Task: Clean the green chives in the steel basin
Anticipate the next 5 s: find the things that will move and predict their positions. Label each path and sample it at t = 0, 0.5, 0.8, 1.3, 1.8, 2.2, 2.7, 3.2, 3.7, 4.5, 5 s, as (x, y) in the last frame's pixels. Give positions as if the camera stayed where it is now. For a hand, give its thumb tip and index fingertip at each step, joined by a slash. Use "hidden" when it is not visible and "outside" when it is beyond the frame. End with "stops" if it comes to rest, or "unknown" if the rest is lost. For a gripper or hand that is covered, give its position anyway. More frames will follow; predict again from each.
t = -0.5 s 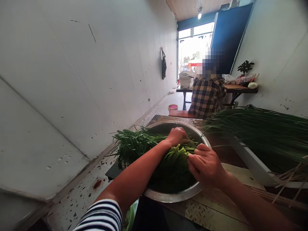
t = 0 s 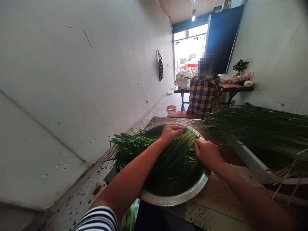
left hand: (183, 130)/(184, 129) (183, 131)/(182, 129) (183, 130)/(182, 128) (183, 131)/(182, 129) (183, 132)/(184, 129) (183, 133)/(184, 131) (185, 127)/(187, 129) (180, 126)/(182, 128) (187, 131)/(189, 134) (181, 138)/(181, 136) (177, 133)/(181, 133)
right hand: (196, 143)/(197, 149) (196, 143)/(197, 148) (196, 143)/(197, 148) (196, 143)/(197, 149) (196, 144)/(198, 150) (196, 143)/(197, 149) (193, 140)/(193, 143) (194, 141)/(190, 140) (193, 141)/(192, 146) (203, 148)/(207, 156) (198, 145)/(201, 152)

